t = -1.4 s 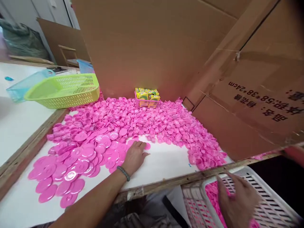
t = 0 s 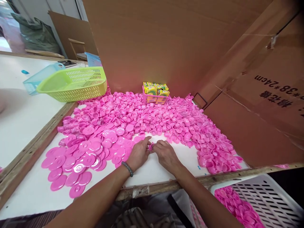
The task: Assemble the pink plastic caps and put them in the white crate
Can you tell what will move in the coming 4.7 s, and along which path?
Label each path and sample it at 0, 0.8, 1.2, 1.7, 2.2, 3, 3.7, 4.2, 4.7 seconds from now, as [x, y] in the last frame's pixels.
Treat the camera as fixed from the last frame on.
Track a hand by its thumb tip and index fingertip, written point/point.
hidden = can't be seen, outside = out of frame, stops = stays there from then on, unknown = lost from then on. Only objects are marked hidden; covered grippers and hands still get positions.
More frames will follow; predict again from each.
pink plastic cap: [150, 148] [153, 151] [153, 150] [153, 151] [153, 152] [152, 152] [151, 169] [148, 170] [159, 165]
left hand: [150, 150]/[152, 138] [155, 147]/[150, 145] [155, 147]/[147, 146] [155, 147]/[150, 147] [155, 150]/[148, 145] [155, 152]/[149, 146] [152, 149]/[148, 145] [144, 137]/[141, 140] [147, 143]/[145, 142]
right hand: [156, 149]/[153, 153] [156, 147]/[153, 142] [151, 152]/[150, 148] [151, 154]/[152, 147] [150, 155]/[153, 149] [152, 154]/[150, 149] [153, 152]/[153, 152] [141, 162]/[145, 166] [153, 169]/[154, 166]

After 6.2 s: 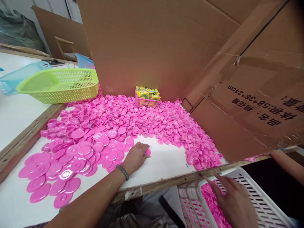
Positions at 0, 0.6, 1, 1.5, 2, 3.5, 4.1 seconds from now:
left hand: [148, 155]/[150, 150] [147, 153]/[148, 144] [148, 152]/[147, 143] [148, 153]/[147, 144] [149, 152]/[148, 149] [149, 151]/[143, 148] [148, 154]/[142, 149]

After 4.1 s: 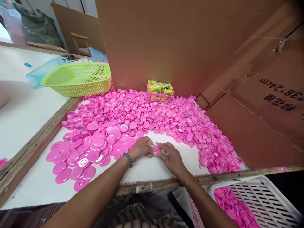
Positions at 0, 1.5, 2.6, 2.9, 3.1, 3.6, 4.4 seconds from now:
pink plastic cap: [157, 150] [158, 154] [214, 171] hidden hidden hidden hidden
pink plastic cap: hidden hidden hidden [153, 141] [157, 143] [160, 152] [157, 150]
left hand: [159, 150]/[153, 145] [159, 154]/[154, 147] [146, 139]/[144, 137] [152, 143]/[152, 142] [154, 145]/[157, 145] [158, 148]/[161, 147] [157, 153]/[160, 144]
right hand: [157, 153]/[156, 146] [156, 156]/[156, 152] [210, 175]/[214, 170] [220, 176]/[220, 172] [191, 148]/[190, 146] [176, 144]/[175, 144] [163, 153]/[159, 155]

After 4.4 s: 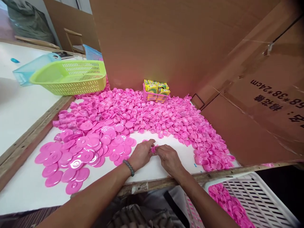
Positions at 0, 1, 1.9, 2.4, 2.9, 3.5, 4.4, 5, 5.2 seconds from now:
pink plastic cap: [153, 149] [156, 154] [156, 155] [156, 155] [154, 156] [155, 154] hidden hidden hidden
pink plastic cap: [145, 141] [145, 141] [145, 141] [145, 141] [145, 141] [145, 141] [146, 142] [151, 145] [153, 146]
left hand: [153, 152]/[156, 143] [160, 152]/[153, 148] [159, 155]/[152, 149] [159, 155]/[151, 150] [158, 154]/[151, 151] [157, 155]/[152, 149] [147, 142]/[145, 139] [153, 149]/[152, 140] [152, 148]/[154, 140]
right hand: [159, 152]/[156, 154] [157, 155]/[154, 153] stops

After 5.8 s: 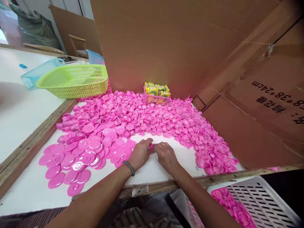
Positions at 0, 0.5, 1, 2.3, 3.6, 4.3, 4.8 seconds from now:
pink plastic cap: [152, 148] [155, 152] [154, 150] [156, 152] hidden hidden hidden
pink plastic cap: hidden hidden hidden hidden [141, 145] [152, 144] [152, 144]
left hand: [152, 150]/[154, 142] [157, 147]/[152, 147] [156, 148]/[149, 145] [158, 156]/[151, 152] [142, 146]/[139, 144] [151, 145]/[150, 144] [142, 137]/[144, 138]
right hand: [158, 150]/[153, 151] [159, 147]/[154, 144] [153, 152]/[152, 151] [155, 157]/[154, 151] [242, 193]/[241, 190] [175, 143]/[173, 144] [163, 144]/[159, 139]

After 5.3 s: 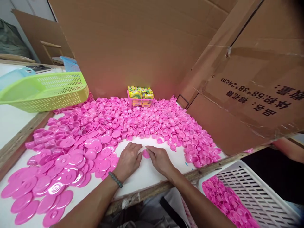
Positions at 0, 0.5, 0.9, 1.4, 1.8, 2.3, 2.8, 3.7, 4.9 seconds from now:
pink plastic cap: [146, 154] [147, 156] [145, 154] [144, 155] [146, 162] [146, 160] [146, 163] [147, 164] [148, 163]
left hand: [141, 152]/[143, 149] [145, 159]/[147, 149] [145, 158]/[147, 148] [145, 158]/[146, 148] [147, 157]/[145, 155] [148, 157]/[142, 154] [149, 161]/[144, 159] stops
right hand: [150, 151]/[145, 149] [158, 144]/[157, 146] [151, 153]/[148, 156] [150, 159]/[147, 161] [150, 155]/[147, 154] [145, 163]/[146, 161] [146, 165]/[144, 159] [145, 168]/[145, 159] [150, 166]/[148, 163]

